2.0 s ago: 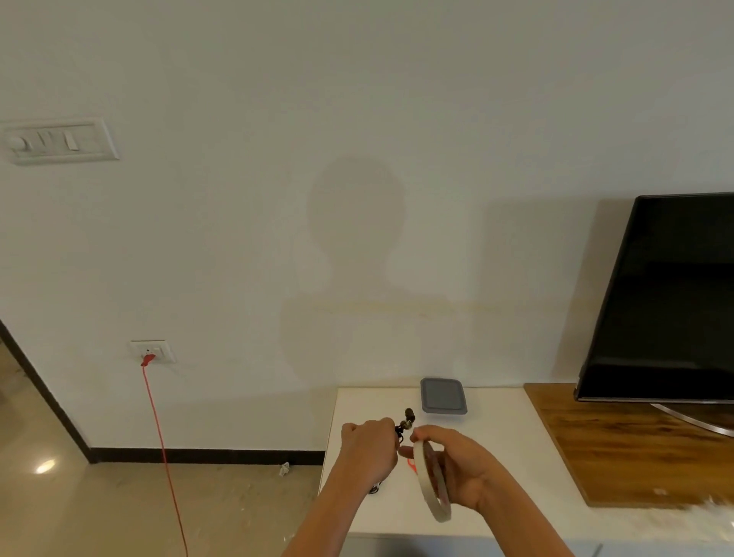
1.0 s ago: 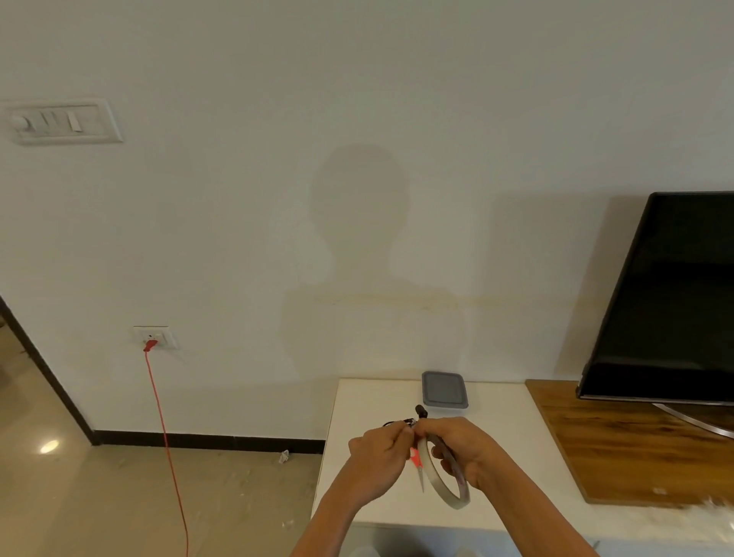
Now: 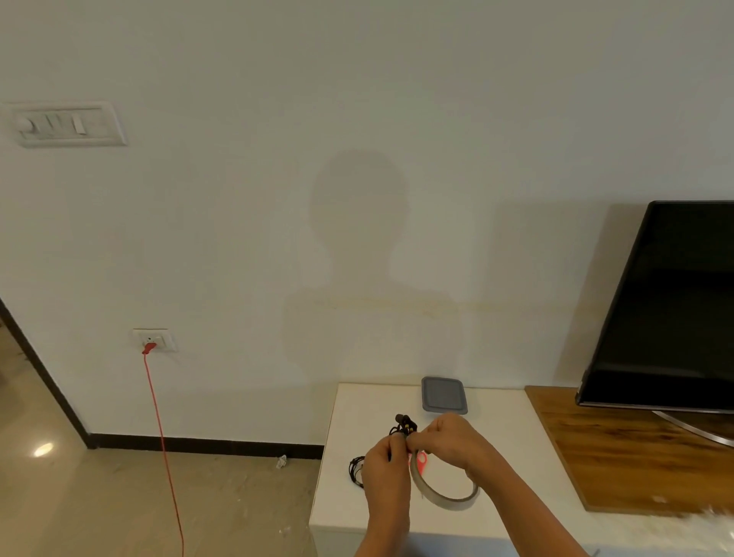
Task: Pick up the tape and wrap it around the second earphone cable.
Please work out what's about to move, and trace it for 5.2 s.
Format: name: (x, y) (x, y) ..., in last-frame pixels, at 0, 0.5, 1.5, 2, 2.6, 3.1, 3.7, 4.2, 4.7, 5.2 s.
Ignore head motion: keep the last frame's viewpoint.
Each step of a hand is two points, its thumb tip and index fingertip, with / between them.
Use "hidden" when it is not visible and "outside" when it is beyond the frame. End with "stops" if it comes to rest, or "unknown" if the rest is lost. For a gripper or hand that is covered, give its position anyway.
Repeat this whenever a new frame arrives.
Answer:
roll of clear tape: (445, 478) (453, 474) (443, 489) (435, 483) (437, 479) (448, 481) (442, 488) (421, 456) (431, 416) (434, 416)
coiled black earphones: (404, 428) (398, 455) (402, 456) (398, 453) (403, 455) (410, 456) (407, 473) (389, 444) (396, 424) (395, 430)
left hand: (397, 437)/(415, 455) (403, 436)/(411, 445) (397, 452)/(413, 451) (397, 447)/(411, 440) (399, 449)/(407, 451) (404, 444)/(418, 455) (400, 466)/(409, 474) (378, 439)/(394, 454) (394, 423)/(398, 432) (400, 431)/(397, 435)
right hand: (406, 440)/(425, 453) (412, 434)/(415, 461) (412, 443)/(411, 461) (401, 443)/(402, 453) (404, 446)/(405, 451) (406, 449)/(410, 453) (401, 461)/(419, 469) (415, 457)/(411, 456) (429, 447)/(425, 451) (447, 465)/(446, 460)

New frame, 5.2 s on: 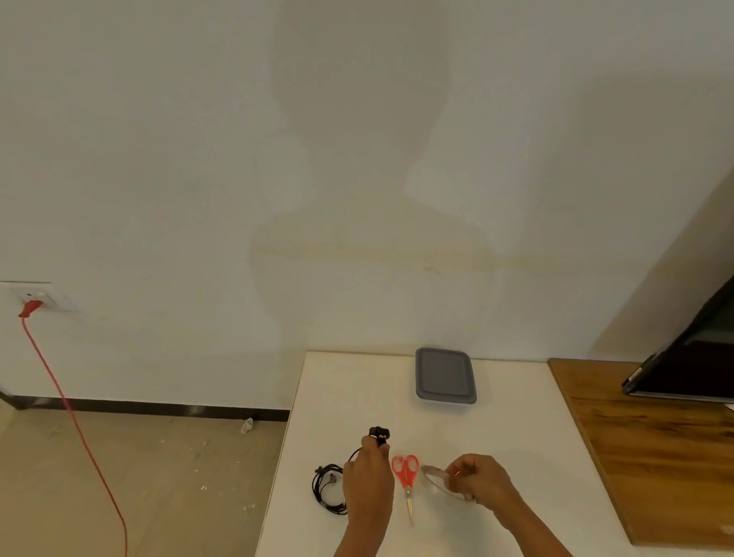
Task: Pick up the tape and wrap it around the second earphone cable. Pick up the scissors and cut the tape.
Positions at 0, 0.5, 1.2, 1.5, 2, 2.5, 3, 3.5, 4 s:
roll of clear tape: (445, 481) (420, 504) stops
coiled black earphones: (377, 440) (378, 463) (376, 471) (370, 470) (369, 473) (361, 474) (357, 472) (366, 457) (383, 442)
red-handled scissors: (406, 479) (406, 479) (485, 508) (463, 534) (396, 539) (387, 514) (396, 517) (391, 520) (403, 544)
left hand: (384, 442)/(380, 446) (378, 464)/(379, 466) (375, 476)/(376, 483) (368, 476)/(372, 479) (364, 476)/(369, 483) (354, 478)/(363, 484) (352, 477)/(362, 486) (353, 447)/(375, 452) (370, 430)/(397, 436)
right hand: (449, 490)/(447, 483) (436, 467)/(421, 449) (485, 514)/(493, 503) (468, 553)/(468, 546) (385, 533)/outside (379, 499)/(380, 524) (392, 525)/(390, 530) outside (399, 455)/(389, 442)

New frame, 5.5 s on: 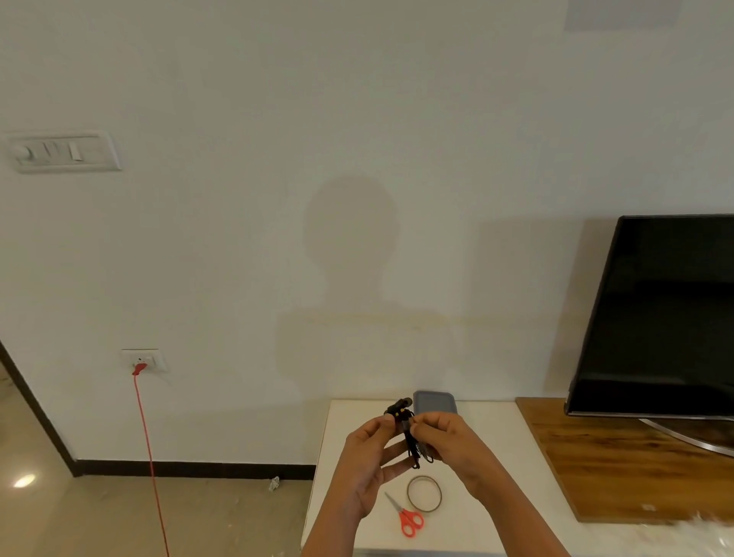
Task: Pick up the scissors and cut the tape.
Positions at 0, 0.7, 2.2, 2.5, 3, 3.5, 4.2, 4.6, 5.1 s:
coiled black earphones: (408, 431) (411, 437) (408, 427) (409, 429) (407, 423) (416, 428) (413, 463) (412, 468) (422, 456)
left hand: (396, 420)/(407, 422) (404, 428)/(400, 430) (402, 420)/(380, 413) (401, 431)/(388, 422) (402, 432)/(391, 426) (405, 420)/(400, 416) (407, 445)/(411, 431) (404, 435)/(392, 407) (404, 454)/(402, 426)
right hand: (411, 424)/(398, 434) (409, 425)/(399, 435) (409, 415)/(406, 421) (408, 425)/(408, 424) (412, 427)/(404, 425) (412, 421)/(405, 419) (407, 434)/(399, 436) (407, 429)/(399, 440) (412, 424)/(414, 441)

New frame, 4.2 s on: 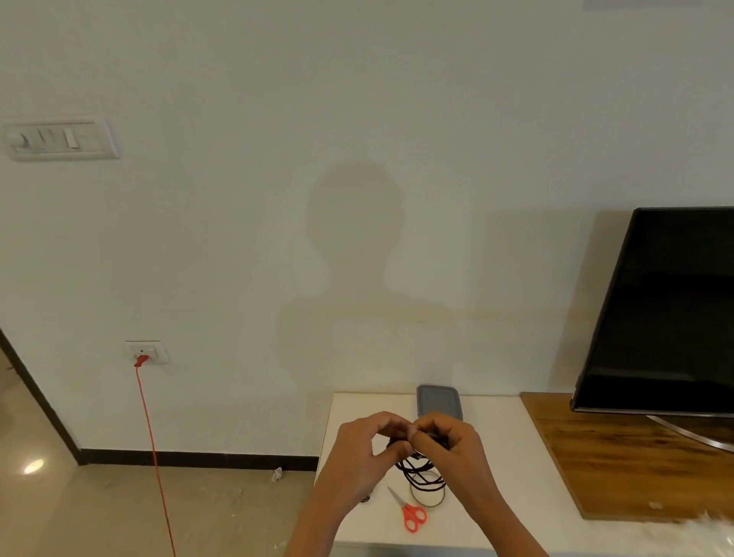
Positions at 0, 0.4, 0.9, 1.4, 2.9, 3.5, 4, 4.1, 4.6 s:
coiled black earphones: (420, 464) (417, 469) (427, 455) (420, 432) (420, 459) (422, 462) (426, 454) (427, 455) (417, 453)
left hand: (414, 445)/(418, 430) (410, 435)/(398, 405) (409, 453)/(408, 424) (410, 419)/(414, 421) (408, 429)/(412, 441) (413, 452)/(414, 452) (417, 467)/(414, 450) (419, 467)/(416, 452) (410, 431)/(408, 429)
right hand: (413, 433)/(405, 436) (413, 428)/(405, 440) (418, 422)/(420, 440) (426, 417)/(428, 405) (417, 434)/(412, 428) (419, 422)/(416, 429) (409, 429)/(409, 442) (409, 432)/(409, 445) (413, 430)/(407, 428)

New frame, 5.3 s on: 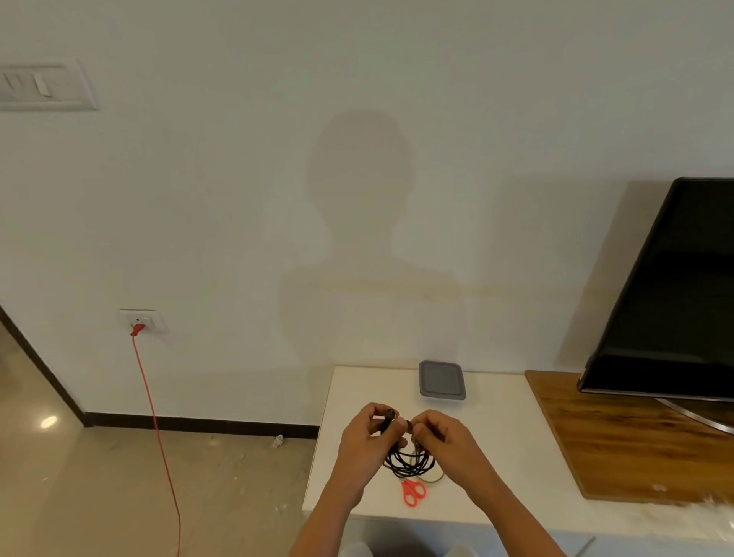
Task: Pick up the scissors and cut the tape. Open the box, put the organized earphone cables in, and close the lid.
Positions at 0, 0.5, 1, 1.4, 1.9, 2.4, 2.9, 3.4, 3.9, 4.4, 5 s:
coiled black earphones: (407, 450) (398, 415) (391, 384) (400, 386) (400, 386) (400, 386) (400, 386) (400, 400) (441, 397) (444, 410) (444, 410)
coiled black earphones: (353, 455) (353, 455) (353, 455) (353, 455) (353, 455) (353, 455) (353, 455) (353, 455) (353, 455) (361, 461) (442, 403)
gray square lid: (442, 380) (442, 380) (442, 380) (442, 380) (441, 386) (442, 382) (501, 432) (496, 416) stops
left hand: (402, 419)/(397, 418) (389, 436)/(392, 432) (384, 413)/(383, 410) (376, 410)/(374, 405) (407, 411)/(409, 404) (414, 425)/(417, 422) (391, 418)/(380, 415) (385, 426)/(386, 428) (428, 410)/(429, 405) (355, 441)/(342, 444) (430, 396)/(432, 397)
right hand: (414, 422)/(407, 431) (410, 432)/(407, 431) (403, 420)/(406, 412) (427, 393)/(434, 385) (421, 410)/(430, 390) (439, 386)/(430, 386) (531, 452)/(539, 453) (402, 423)/(403, 422) (451, 412)/(453, 413) (366, 454)/(374, 455) (450, 402)/(449, 394)

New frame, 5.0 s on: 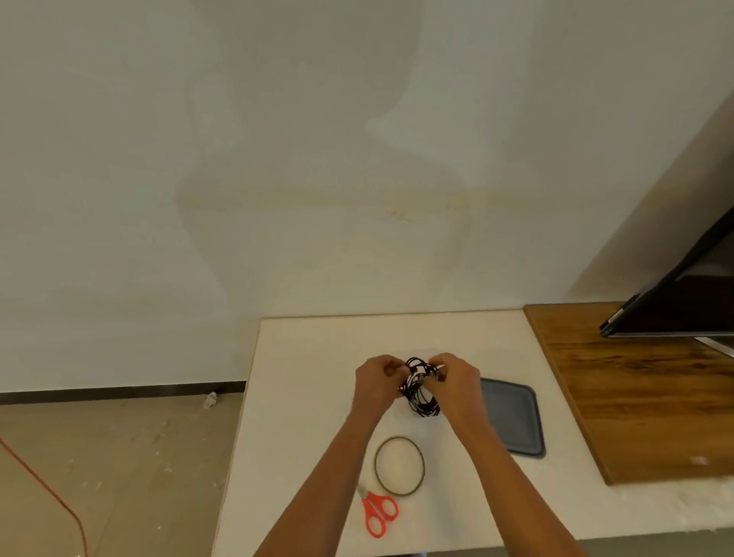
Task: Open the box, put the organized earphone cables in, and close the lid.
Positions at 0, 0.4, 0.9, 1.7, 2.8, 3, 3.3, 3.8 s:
roll of clear tape: (399, 465) (399, 465) (399, 465) (399, 465) (399, 465) (445, 409) (456, 348) (452, 354)
gray square lid: (513, 417) (513, 417) (497, 377) (413, 385) (393, 348) stops
clear plastic box: (419, 382) (419, 382) (421, 384) (416, 421) (394, 380) stops
left hand: (402, 371)/(405, 370) (377, 368)/(380, 359) (386, 401)/(381, 384) (373, 356)/(380, 371) (358, 407)/(351, 403) (359, 414)/(349, 409) (356, 416)/(350, 413) (346, 427)/(347, 422)
right hand: (432, 379)/(430, 364) (453, 370)/(468, 359) (489, 390)/(497, 386) (438, 354)/(437, 377) (413, 458)/(425, 450) (461, 416)/(465, 419) (468, 359)/(471, 367) (365, 542)/(372, 496)

